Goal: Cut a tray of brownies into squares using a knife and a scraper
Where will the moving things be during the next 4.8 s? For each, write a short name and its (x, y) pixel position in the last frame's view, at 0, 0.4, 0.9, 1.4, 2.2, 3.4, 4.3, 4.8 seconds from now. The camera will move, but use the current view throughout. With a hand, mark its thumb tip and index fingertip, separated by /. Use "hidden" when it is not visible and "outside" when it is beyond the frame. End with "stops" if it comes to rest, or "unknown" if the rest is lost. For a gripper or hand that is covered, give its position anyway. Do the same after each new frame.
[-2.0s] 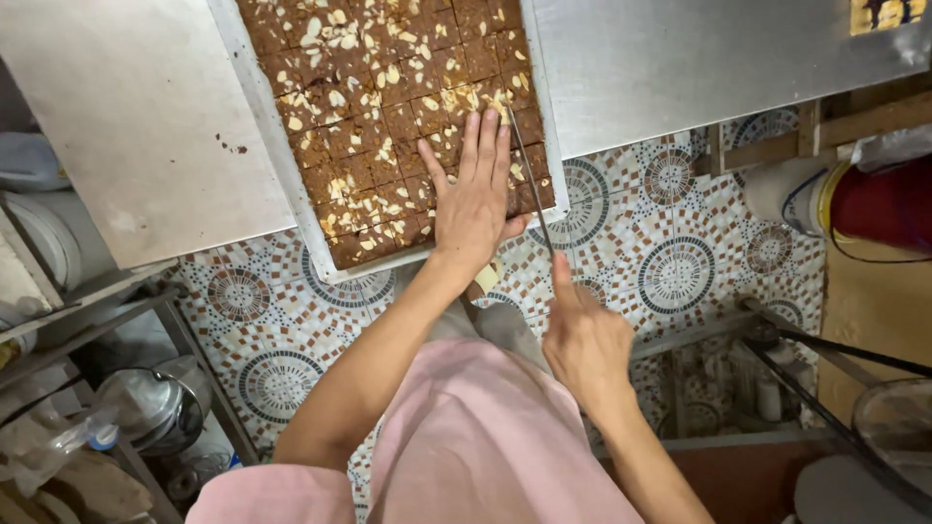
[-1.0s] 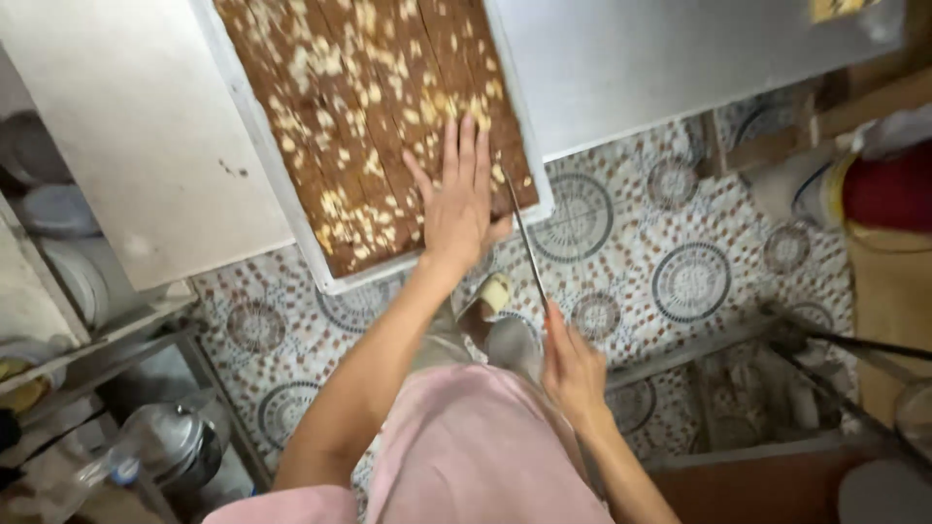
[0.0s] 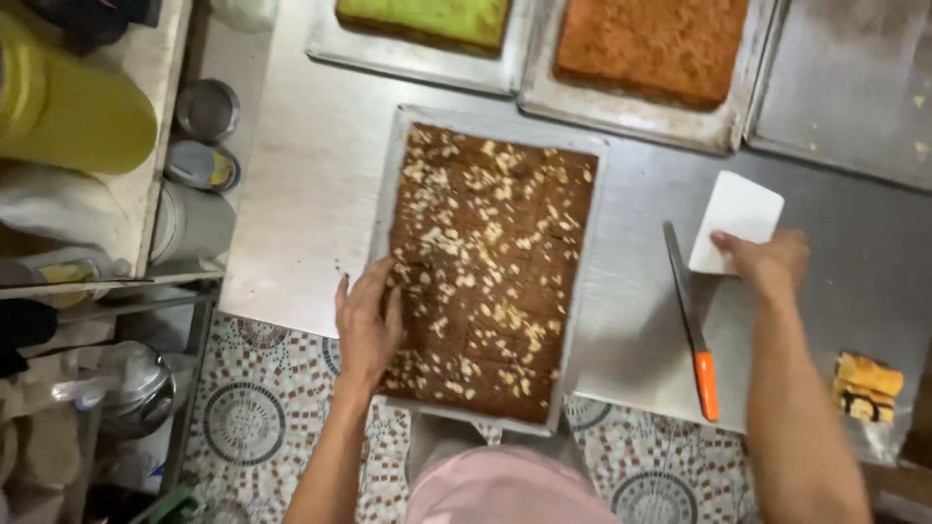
white plastic dough scraper: (735, 223) (541, 166) (410, 138) (405, 140) (418, 149) (395, 211) (389, 256) (375, 336)
metal tray of almond-topped brownies: (485, 271) (458, 260) (472, 252) stops
left hand: (393, 289)/(392, 261) (375, 170)/(383, 140) (421, 147)/(427, 121) (422, 148)/(427, 120) (407, 156)/(414, 118) (381, 193)/(361, 154) (387, 397)/(364, 310) (388, 403)/(361, 312)
right hand: (715, 239)/(762, 248) (536, 176)/(587, 137) (413, 147)/(420, 84) (412, 138)/(407, 89) (422, 132)/(423, 98) (395, 196)/(394, 147) (394, 256)/(386, 210) (384, 338)/(377, 292)

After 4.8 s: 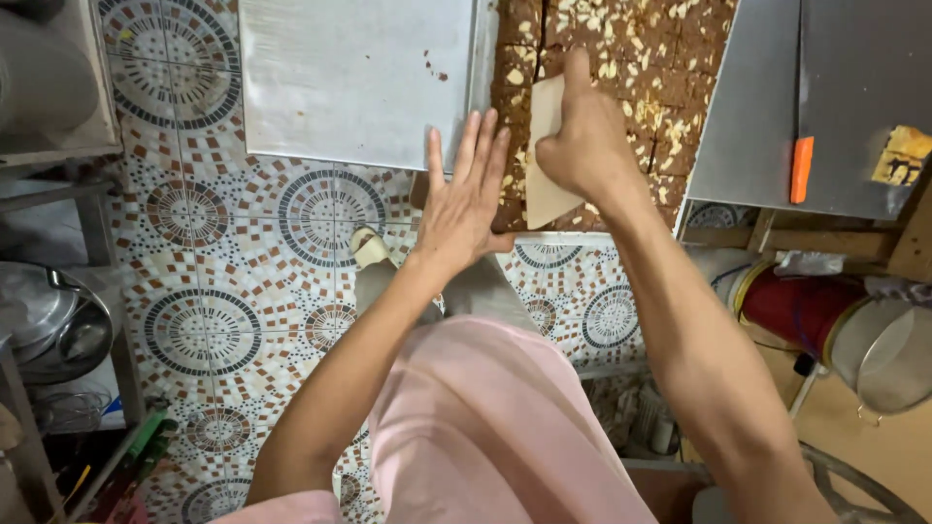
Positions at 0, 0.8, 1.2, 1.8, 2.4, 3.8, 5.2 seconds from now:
white plastic dough scraper: (552, 151) (561, 166) outside outside outside outside (611, 93)
left hand: (521, 246)/(501, 129) (498, 247)/(514, 125) (594, 46)/outside outside outside (568, 240)/(570, 157) (568, 233)/(581, 147)
right hand: (567, 151)/(552, 86) (552, 164)/(584, 94) outside outside outside outside (619, 74)/(626, 21)

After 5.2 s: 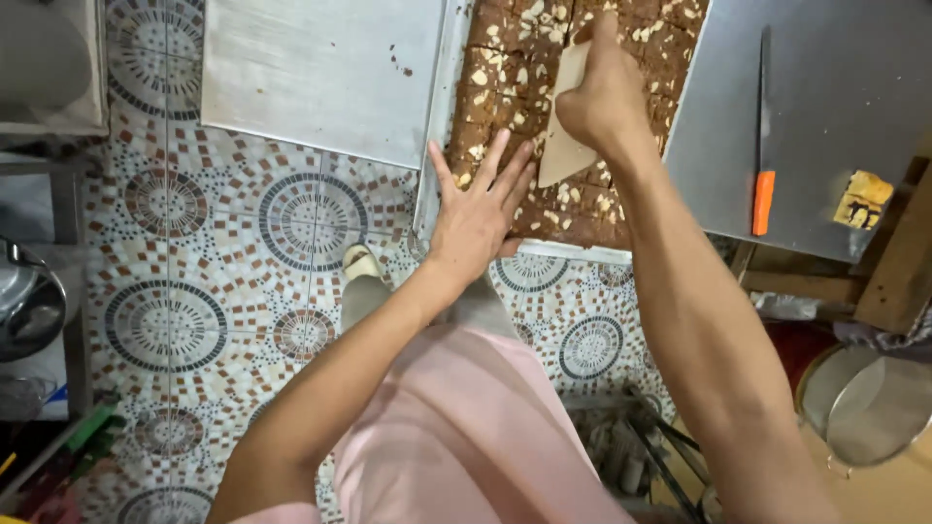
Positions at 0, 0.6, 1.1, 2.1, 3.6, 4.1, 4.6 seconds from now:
white plastic dough scraper: (568, 114) (545, 190) (653, 81) outside hidden hidden (637, 54)
left hand: (523, 247)/(538, 163) (483, 213)/(535, 163) (547, 249)/(557, 147) (545, 238)/(562, 163) (548, 241)/(578, 167) (573, 232)/(589, 155) (573, 245)/(588, 163)
right hand: (575, 96)/(583, 48) (549, 181)/(558, 132) (659, 67)/(701, 12) outside unknown

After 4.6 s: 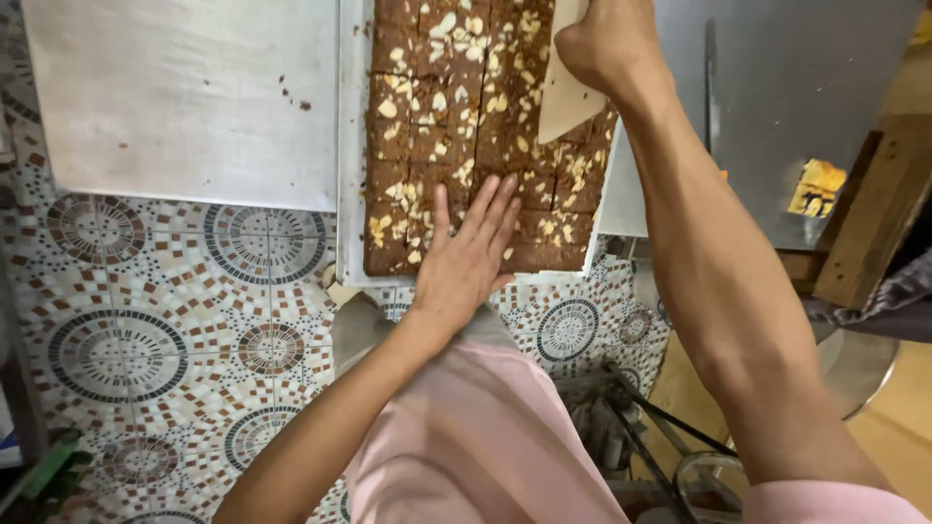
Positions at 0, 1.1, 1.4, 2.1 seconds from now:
white plastic dough scraper: (569, 67) (563, 105) (551, 132) (548, 213)
left hand: (515, 281)/(522, 196) (521, 294)/(525, 212) stops
right hand: (591, 31)/(577, 1) (581, 97)/(570, 32) (571, 128)/(574, 43) (558, 195)/(559, 147)

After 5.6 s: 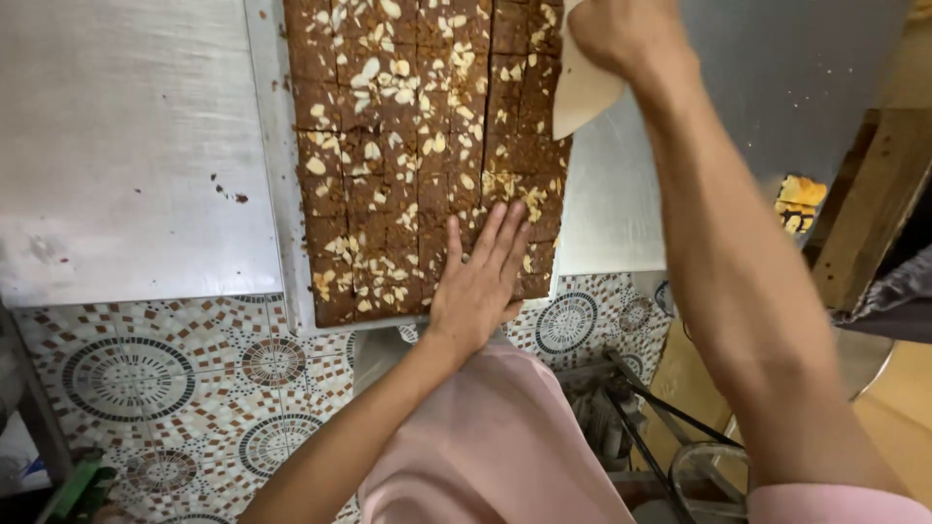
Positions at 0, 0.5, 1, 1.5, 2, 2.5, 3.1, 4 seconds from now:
white plastic dough scraper: (585, 61) (576, 87) (568, 112) (559, 138) (560, 189) (565, 205) (554, 254) (631, 300)
left hand: (527, 308)/(529, 221) (525, 307)/(530, 219) (526, 312)/(533, 221) (515, 298)/(537, 223) (527, 313)/(538, 231) (528, 312)/(541, 226) (497, 281)/(542, 222) (592, 336)/(605, 270)

